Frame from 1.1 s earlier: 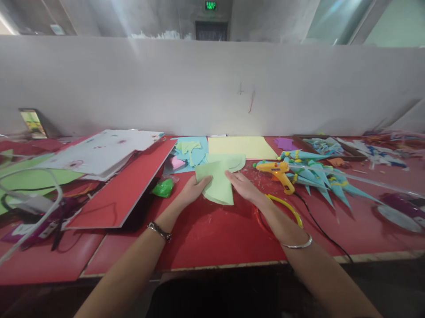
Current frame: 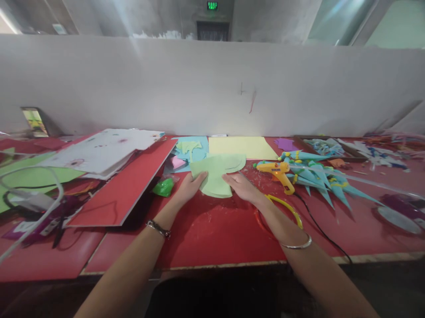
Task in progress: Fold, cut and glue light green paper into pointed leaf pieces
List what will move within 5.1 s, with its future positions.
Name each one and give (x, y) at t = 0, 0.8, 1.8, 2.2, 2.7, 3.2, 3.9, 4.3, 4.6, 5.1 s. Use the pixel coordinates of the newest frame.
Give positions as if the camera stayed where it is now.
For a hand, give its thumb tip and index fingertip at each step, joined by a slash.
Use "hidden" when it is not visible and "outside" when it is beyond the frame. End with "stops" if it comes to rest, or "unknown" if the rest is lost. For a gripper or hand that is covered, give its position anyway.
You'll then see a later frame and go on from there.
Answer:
light green paper piece: (213, 177) (211, 174) (209, 168) (221, 188) (209, 204) (208, 200) (207, 193) (216, 202) (218, 204) (211, 198)
left hand: (208, 173)/(210, 174) (205, 170)/(205, 172) (202, 168)/(201, 168) (187, 160)/(202, 165) (214, 185)/(215, 190) (204, 183)/(204, 188) (190, 166)/(196, 175) (213, 184)/(211, 192) (216, 185)/(212, 192) (209, 180)/(206, 188)
right hand: (221, 176)/(225, 188) (221, 177)/(231, 188) (226, 172)/(231, 181) (238, 170)/(238, 175) (219, 182)/(222, 188) (221, 176)/(226, 182) (224, 174)/(227, 180) (223, 182)/(219, 181) (223, 187)/(222, 190) (228, 184)/(228, 186)

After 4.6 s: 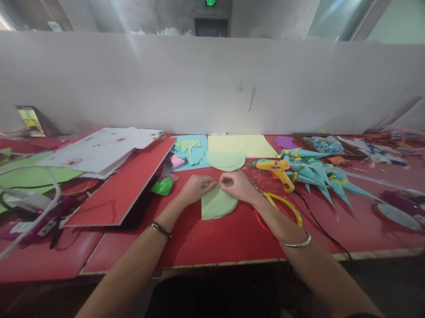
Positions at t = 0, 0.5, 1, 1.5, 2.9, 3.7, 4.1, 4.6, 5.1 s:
light green paper piece: (218, 202) (211, 196) (206, 187) (209, 180) (217, 200) (219, 189) (213, 189) (211, 197) (209, 197)
left hand: (216, 184)/(212, 191) (208, 178)/(205, 186) (199, 173)/(197, 179) (199, 167)/(198, 175) (209, 173)/(221, 169) (216, 175)/(221, 166) (205, 175)/(213, 175) (203, 176)/(207, 177) (203, 172)/(202, 179)
right hand: (223, 185)/(222, 189) (227, 182)/(227, 184) (232, 176)/(234, 179) (222, 172)/(219, 179) (216, 187)/(213, 185) (222, 178)/(229, 182) (226, 173)/(230, 181) (223, 173)/(227, 180) (222, 175)/(227, 183)

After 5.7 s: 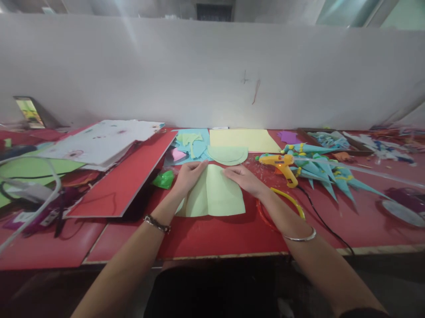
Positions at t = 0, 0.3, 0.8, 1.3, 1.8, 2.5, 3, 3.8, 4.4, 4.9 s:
light green paper piece: (210, 192) (211, 192) (212, 192) (211, 191) (210, 179) (192, 175) (200, 159) (191, 154) (193, 151) (211, 156)
light green paper piece: hidden hidden hidden hidden hidden (220, 171) (229, 152) (222, 160) (226, 161) (220, 165)
left hand: (208, 161)/(204, 174) (207, 160)/(195, 174) (204, 160)/(193, 172) (202, 159)/(191, 171) (200, 159)/(190, 170) (186, 152)/(181, 166) (195, 158)/(194, 168) (187, 158)/(182, 149) (184, 158)/(180, 153) (194, 163)/(204, 157)
right hand: (221, 171)/(218, 179) (221, 172)/(221, 183) (220, 174)/(220, 185) (221, 172)/(226, 185) (227, 164)/(234, 175) (226, 166)/(227, 174) (237, 155)/(237, 169) (232, 160)/(232, 167) (234, 165)/(237, 154) (225, 171)/(224, 156)

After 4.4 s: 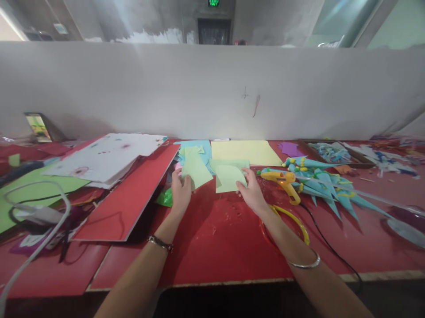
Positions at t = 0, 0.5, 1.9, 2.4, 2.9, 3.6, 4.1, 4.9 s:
light green paper piece: (197, 168) (215, 174) (213, 228) (213, 230) (218, 229) (219, 250) (217, 235) (217, 232)
left hand: (188, 175)/(184, 169) (198, 181)/(207, 174) (203, 231)/(218, 226) (201, 241)/(216, 236) (206, 225)/(202, 203) (202, 287)/(222, 249) (211, 252)/(216, 249) (209, 244)/(210, 245)
right hand: (238, 182)/(240, 170) (229, 189)/(228, 174) (231, 228)/(221, 227) (229, 247)/(225, 235) (238, 231)/(236, 208) (238, 244)/(231, 243) (240, 240)/(236, 244) (238, 238)/(238, 242)

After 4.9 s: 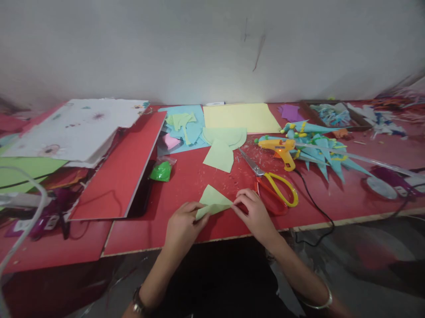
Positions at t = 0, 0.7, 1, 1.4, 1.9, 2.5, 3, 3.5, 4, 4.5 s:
left hand: (206, 212)/(208, 213) (209, 214)/(212, 214) (206, 208)/(206, 210) (207, 208)/(203, 214) (205, 207)/(203, 210) (207, 208)/(202, 211) (208, 217)/(209, 215) (201, 214)/(202, 212) (201, 213)/(201, 215) (202, 213)/(199, 217)

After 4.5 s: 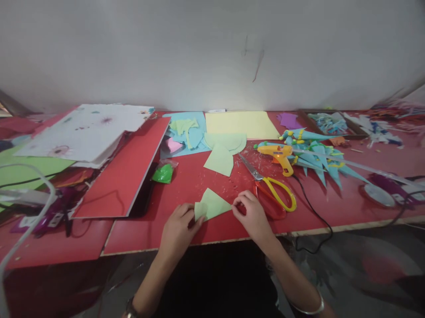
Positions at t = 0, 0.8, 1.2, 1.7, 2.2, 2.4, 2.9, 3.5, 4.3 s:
left hand: (202, 215)/(199, 218) (206, 216)/(205, 216) (205, 215)/(203, 215) (205, 214)/(203, 212) (205, 215)/(204, 213) (205, 214)/(203, 212) (202, 214)/(197, 220) (196, 219)/(217, 208) (211, 224)/(222, 216)
right hand: (236, 205)/(234, 208) (228, 210)/(229, 212) (221, 213)/(229, 212) (229, 208)/(231, 211) (237, 209)/(236, 211) (237, 209)/(232, 209) (236, 212)/(227, 214) (236, 215)/(227, 213) (236, 216)/(226, 213)

